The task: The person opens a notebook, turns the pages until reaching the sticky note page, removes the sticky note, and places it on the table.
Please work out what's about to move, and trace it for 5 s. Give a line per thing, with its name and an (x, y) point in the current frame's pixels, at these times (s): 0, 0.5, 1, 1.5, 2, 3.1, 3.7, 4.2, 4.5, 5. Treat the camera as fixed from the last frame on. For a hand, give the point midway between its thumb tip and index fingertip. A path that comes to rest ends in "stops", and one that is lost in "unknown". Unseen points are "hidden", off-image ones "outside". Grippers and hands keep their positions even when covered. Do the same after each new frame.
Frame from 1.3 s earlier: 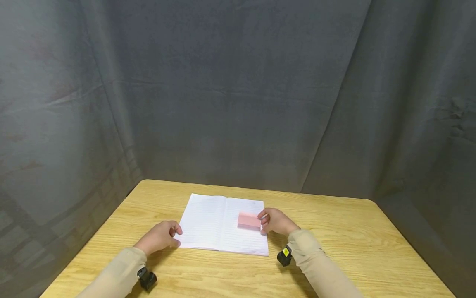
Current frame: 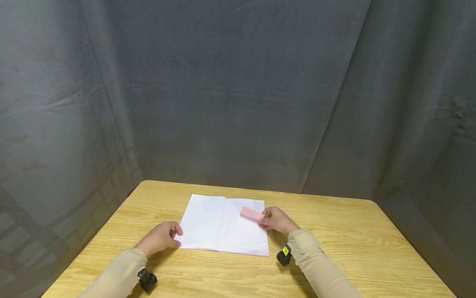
pink sticky note: (252, 214) (251, 215) (252, 215) (251, 215) (252, 218) (285, 208) (280, 217) (279, 219) stops
right hand: (263, 224) (262, 225) (262, 225) (262, 226) (264, 227) (296, 219) (291, 228) stops

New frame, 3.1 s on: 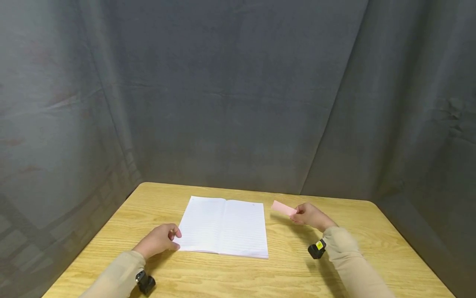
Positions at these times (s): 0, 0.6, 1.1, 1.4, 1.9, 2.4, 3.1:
pink sticky note: (284, 209) (279, 218) (278, 220) stops
right hand: (295, 221) (291, 230) stops

